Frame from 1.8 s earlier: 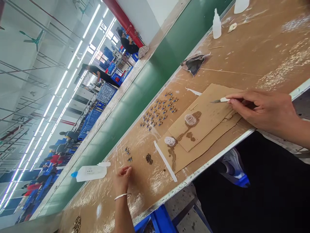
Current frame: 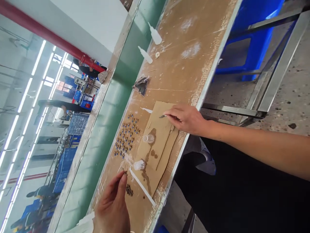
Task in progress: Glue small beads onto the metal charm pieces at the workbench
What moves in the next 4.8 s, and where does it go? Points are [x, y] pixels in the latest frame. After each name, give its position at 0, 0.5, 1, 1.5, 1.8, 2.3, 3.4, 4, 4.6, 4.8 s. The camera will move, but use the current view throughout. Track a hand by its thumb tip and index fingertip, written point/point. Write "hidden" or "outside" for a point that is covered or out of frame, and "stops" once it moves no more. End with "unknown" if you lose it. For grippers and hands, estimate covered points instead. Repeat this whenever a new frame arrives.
small metal charm: [126, 172] [142, 139] [144, 136] [146, 135] [144, 136] [137, 153] [143, 200] [143, 199] stops
left hand: [125, 177]/[120, 174] [142, 141]/[137, 142] [144, 136]/[140, 138] [147, 135]/[142, 137] [145, 136]/[140, 138] [137, 155]/[132, 156] [142, 202]/[141, 206] [143, 201]/[141, 204] stops

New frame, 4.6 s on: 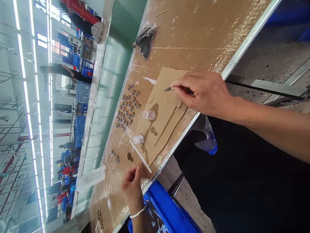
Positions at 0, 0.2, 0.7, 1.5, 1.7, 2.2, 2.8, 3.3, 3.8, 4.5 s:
small metal charm: [141, 166] [141, 165] [141, 165] [133, 180] [145, 190] [170, 194] [168, 195] [169, 198] [162, 192] [125, 131]
tiny dark metal bead: [141, 166] [141, 165] [142, 165] [133, 179] hidden hidden hidden hidden hidden hidden
left hand: [140, 167]/[139, 169] [140, 167]/[139, 169] [142, 165]/[140, 168] [133, 187]/[128, 188] [148, 196]/[144, 198] [167, 205]/[176, 207] [169, 200]/[162, 198] [168, 203]/[165, 204] [159, 203]/[155, 198] [124, 129]/[124, 132]
right hand: [179, 87]/[172, 89] [179, 88]/[172, 90] [180, 87]/[172, 89] [179, 89]/[171, 90] [172, 122]/[163, 121] [169, 191]/[167, 190] [171, 197]/[169, 195] [172, 198]/[172, 195] [166, 200]/[161, 191] [166, 96]/[160, 96]

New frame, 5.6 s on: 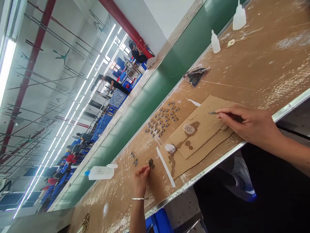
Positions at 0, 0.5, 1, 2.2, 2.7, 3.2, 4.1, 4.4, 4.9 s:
small metal charm: hidden hidden hidden hidden [136, 161] [137, 167] [138, 163] [163, 146] [186, 123]
left hand: [149, 167]/[150, 167] [150, 167]/[152, 168] [159, 178]/[161, 178] [154, 183]/[154, 175] [136, 163]/[136, 165] [136, 167]/[136, 169] [139, 169]/[137, 167] [164, 149]/[157, 146] [188, 122]/[180, 123]

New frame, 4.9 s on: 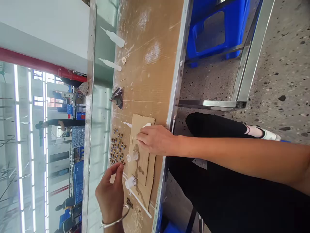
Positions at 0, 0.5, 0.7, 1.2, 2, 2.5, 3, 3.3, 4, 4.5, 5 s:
small metal charm: [124, 164] [126, 157] [127, 156] [127, 157] [124, 223] [137, 221] [140, 215] [139, 216] [140, 215] [139, 215] outside
tiny dark metal bead: [142, 215] [142, 215] [142, 215] [142, 215] [142, 215] [142, 215] [141, 214] [141, 214] [141, 213] [140, 214] [138, 232]
left hand: [122, 166]/[121, 166] [125, 159]/[124, 159] [125, 158]/[124, 159] [125, 159]/[124, 159] [122, 227]/[121, 227] [137, 224]/[137, 224] [138, 219]/[139, 220] [138, 217]/[139, 219] [139, 216]/[140, 218] [137, 217]/[138, 219] outside
right hand: [139, 141]/[140, 141] [139, 140]/[140, 141] [139, 139]/[141, 141] [140, 140]/[141, 141] [141, 142]/[142, 142] [141, 144]/[142, 144] [141, 145]/[141, 145] [143, 144]/[142, 145] [141, 144]/[143, 146] [143, 143]/[142, 146] [139, 148]/[136, 149]

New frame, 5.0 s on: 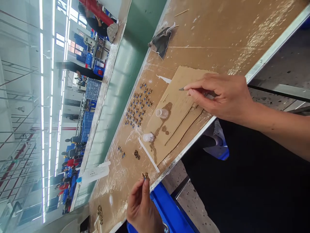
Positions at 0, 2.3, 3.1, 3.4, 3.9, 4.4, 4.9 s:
small metal charm: [145, 175] [181, 198] [175, 190] [175, 191] [138, 160] [141, 104] [138, 97]
left hand: [146, 181]/[140, 182] [173, 208]/[181, 213] [174, 199]/[167, 191] [173, 197]/[167, 191] [139, 166]/[137, 162] [142, 104]/[140, 105] [136, 94]/[136, 98]
right hand: [193, 92]/[186, 93] [184, 193]/[179, 191] [180, 194]/[178, 190] [180, 197]/[178, 192] [181, 135]/[173, 135] [182, 99]/[175, 101] [183, 97]/[176, 99]

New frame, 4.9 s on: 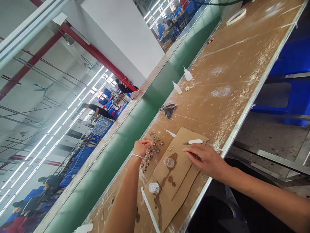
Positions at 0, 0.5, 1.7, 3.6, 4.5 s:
small metal charm: hidden hidden hidden [117, 216] [149, 190]
left hand: [151, 141]/[150, 144] [132, 215]/[132, 216] outside/[149, 232] [115, 213]/[113, 214] [150, 198]/[143, 194]

